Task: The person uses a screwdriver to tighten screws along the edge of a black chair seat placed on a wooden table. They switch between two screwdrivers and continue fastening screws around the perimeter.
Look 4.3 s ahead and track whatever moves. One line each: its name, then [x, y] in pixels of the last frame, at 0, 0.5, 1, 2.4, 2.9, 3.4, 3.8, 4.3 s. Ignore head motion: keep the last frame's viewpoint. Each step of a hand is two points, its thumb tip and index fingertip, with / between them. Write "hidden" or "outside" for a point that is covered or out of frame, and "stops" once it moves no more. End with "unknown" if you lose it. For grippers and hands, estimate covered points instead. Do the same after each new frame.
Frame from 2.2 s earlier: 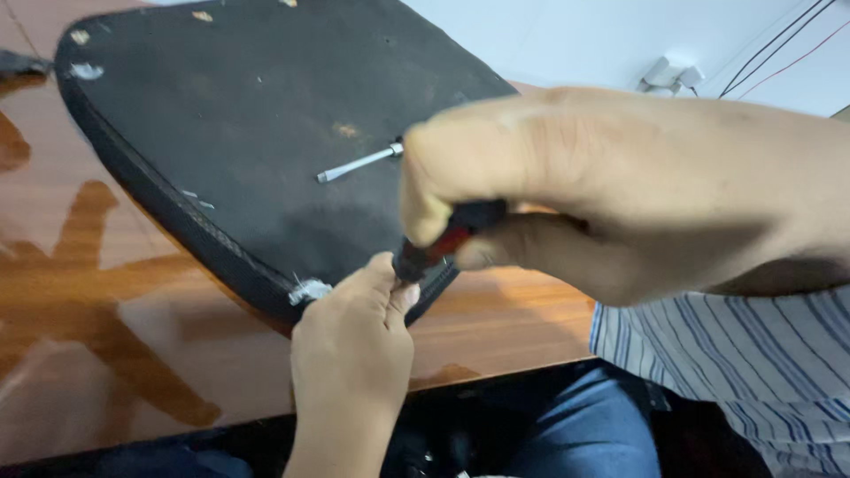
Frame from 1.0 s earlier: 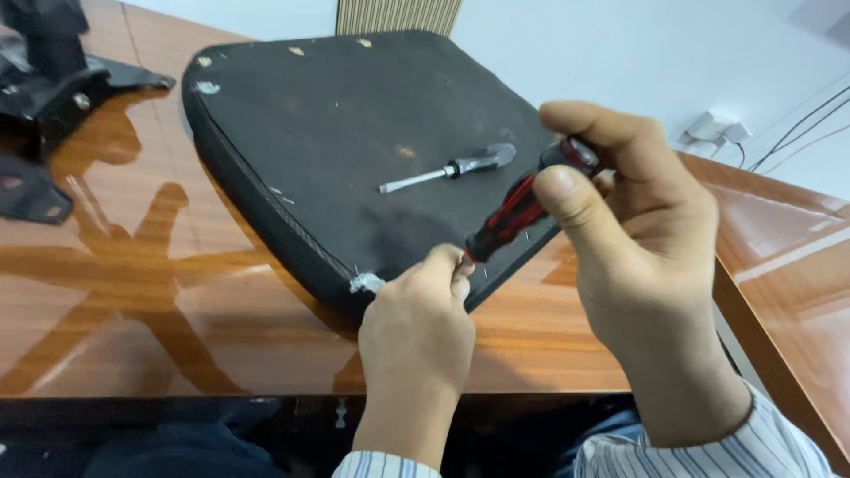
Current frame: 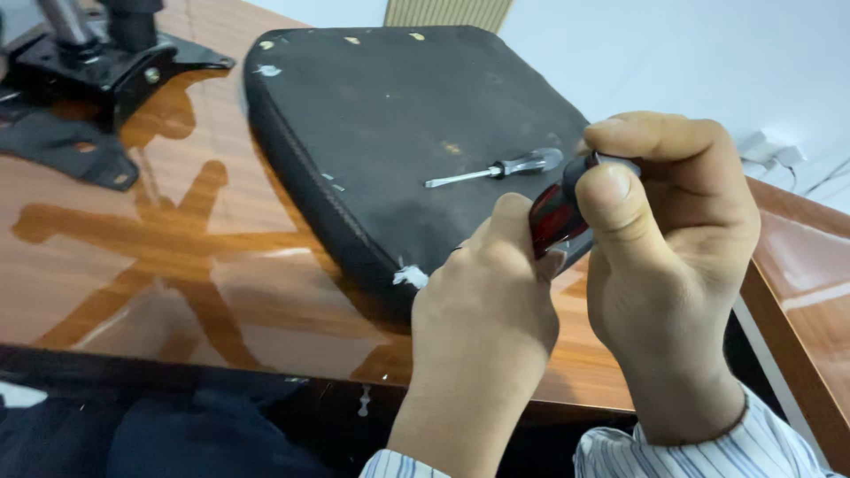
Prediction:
red and black screwdriver: [551, 222] [533, 228] [541, 224] [551, 219] [559, 230] [559, 226] [567, 212] [569, 217]
left hand: [552, 252]/[521, 246] [486, 280]/[489, 288] [486, 280]/[485, 279] [470, 292]/[476, 273] [483, 291]/[481, 272] [483, 290]/[478, 278] [483, 290]/[476, 288] [485, 288]/[482, 282]
right hand: [603, 173]/[607, 163] [560, 212]/[575, 155] [560, 217]/[572, 140] [577, 188]/[594, 121] [589, 207]/[610, 166] [591, 200]/[611, 160] [620, 187]/[614, 158] [640, 176]/[641, 146]

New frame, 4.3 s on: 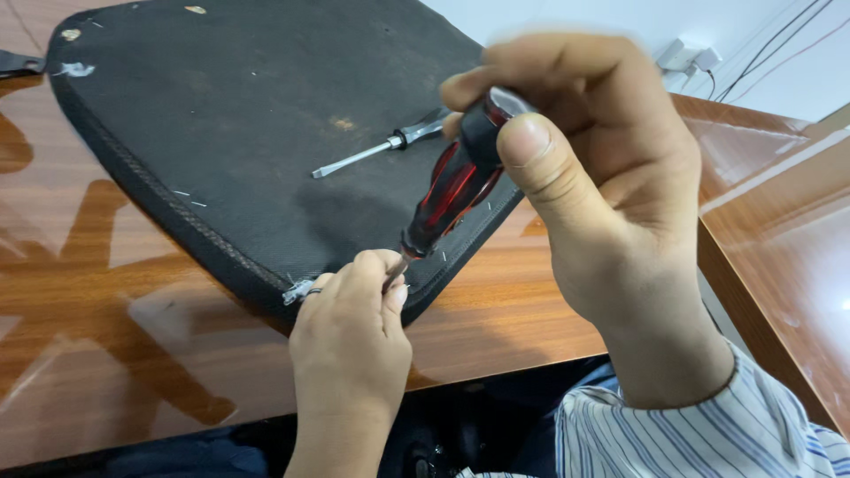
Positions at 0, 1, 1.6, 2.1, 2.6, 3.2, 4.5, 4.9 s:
red and black screwdriver: [442, 202] [419, 208] [418, 189] [385, 227] [409, 212] [401, 210] [423, 260] [435, 248]
left hand: [397, 278]/[394, 271] [397, 284]/[388, 286] [401, 297]/[380, 262] [421, 254]/[403, 235] [406, 257]/[403, 210] [402, 242]/[403, 191] [430, 262]/[412, 234] [401, 287]/[402, 270]
right hand: [514, 134]/[515, 89] [483, 155]/[459, 116] [412, 223]/[438, 122] [430, 227]/[406, 146] [456, 176]/[440, 148] [421, 177]/[402, 133] [462, 119]/[489, 205] [483, 119]/[479, 185]

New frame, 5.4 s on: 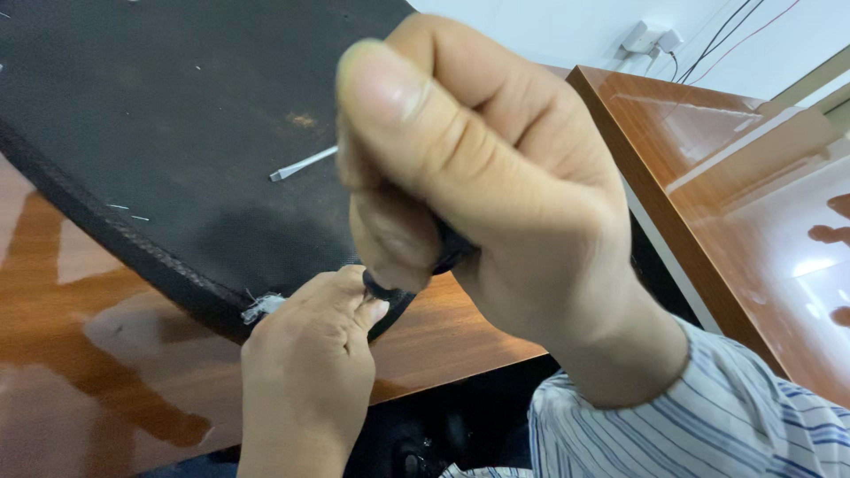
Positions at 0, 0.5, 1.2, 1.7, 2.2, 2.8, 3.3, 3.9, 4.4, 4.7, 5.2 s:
red and black screwdriver: [398, 276] [403, 261] [376, 264] [394, 189] [380, 197] [388, 207] [397, 216] [369, 245] [400, 237] [399, 197] [385, 186]
left hand: [374, 292]/[374, 292] [379, 289]/[375, 285] [362, 295]/[363, 286] [366, 281]/[363, 276] [358, 292]/[363, 265] [353, 301]/[348, 331] [343, 300]/[363, 270] [351, 299]/[359, 286] [353, 295]/[368, 280] [345, 291]/[363, 274] [364, 283]/[361, 279]
right hand: [408, 76]/[410, 198] [434, 113]/[426, 175] [327, 213]/[404, 176] [351, 247]/[350, 119] [346, 239]/[361, 180] [334, 242]/[307, 170] [380, 166]/[395, 94] [330, 202]/[344, 123] [381, 265]/[402, 225] [371, 139]/[415, 124] [347, 218]/[324, 94]

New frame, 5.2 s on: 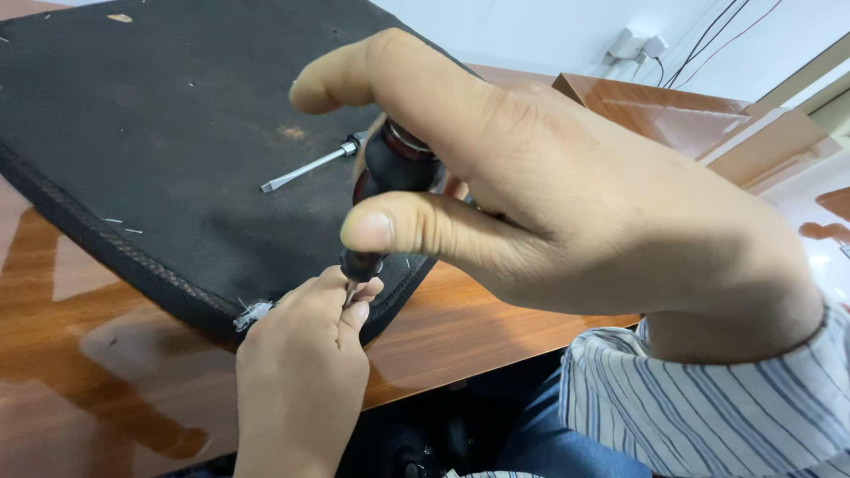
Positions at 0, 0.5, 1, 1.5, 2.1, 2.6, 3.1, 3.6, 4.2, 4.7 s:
red and black screwdriver: [382, 193] [396, 194] [397, 194] [372, 220] [384, 240] [408, 235] [393, 236] [375, 231] [358, 203] [366, 212]
left hand: [365, 289]/[361, 285] [374, 294]/[377, 282] [356, 295]/[348, 275] [355, 298]/[338, 276] [356, 293]/[352, 267] [363, 291]/[352, 293] [361, 290]/[345, 290] [364, 288]/[348, 282] [367, 295]/[357, 303] [365, 291]/[354, 298]
right hand: [347, 227]/[318, 102] [355, 243]/[322, 123] [363, 237]/[336, 136] [346, 264]/[359, 207] [372, 108]/[398, 191] [394, 257]/[414, 212] [396, 268]/[407, 209] [356, 211]/[365, 147] [309, 202]/[335, 146] [342, 210]/[316, 134]

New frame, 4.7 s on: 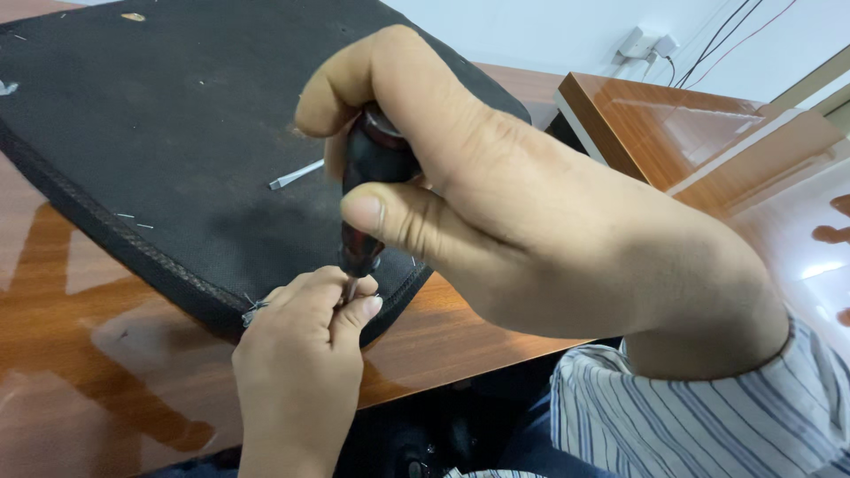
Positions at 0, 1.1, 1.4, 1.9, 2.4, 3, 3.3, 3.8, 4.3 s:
red and black screwdriver: [365, 212] hidden hidden [570, 99] [491, 146] [394, 223] stops
black-handled screwdriver: [308, 170] [308, 170] [308, 170] [308, 170] [333, 191] [367, 301] [385, 268] [352, 251] [321, 280]
left hand: [370, 290]/[360, 298] [324, 290]/[343, 248] [331, 298]/[344, 255] [312, 247]/[264, 189] [276, 212]/[270, 213] [256, 265]/[283, 268] [306, 263]/[315, 264] [306, 297]/[333, 273] [306, 292]/[324, 281]
right hand: [346, 210]/[324, 135] [404, 174]/[415, 101] [399, 228]/[385, 170] [671, 61]/[644, 72] [516, 158]/[520, 156] [511, 162]/[461, 173] [509, 126]/[502, 59] [413, 106]/[420, 26] [351, 120]/[386, 49]

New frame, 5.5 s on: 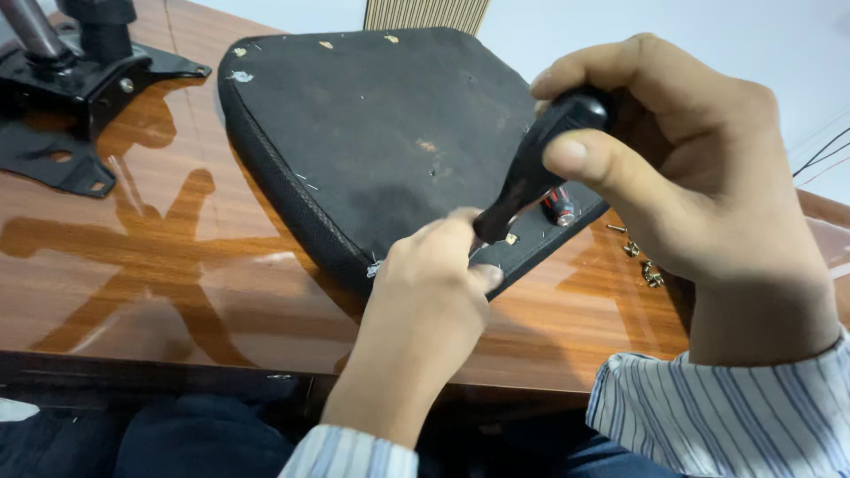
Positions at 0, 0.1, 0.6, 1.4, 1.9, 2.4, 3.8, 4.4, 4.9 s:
black-handled screwdriver: [511, 202] [515, 200] [533, 208] [543, 178] [574, 165] [606, 159] [575, 191] [551, 181] [415, 151]
left hand: [494, 261]/[487, 220] [508, 254]/[501, 197] [522, 253]/[509, 209] [550, 219]/[529, 202] [538, 236]/[521, 198] [558, 241]/[544, 183] [519, 253]/[525, 220] [502, 238]/[497, 246] [401, 186]/[387, 175]
right hand: [550, 146]/[545, 93] [568, 158]/[552, 104] [611, 163]/[578, 138] [591, 132]/[594, 96] [636, 137]/[621, 111] [623, 176]/[586, 135] [692, 164]/[672, 125] [663, 183]/[673, 79] [590, 213]/[601, 205]

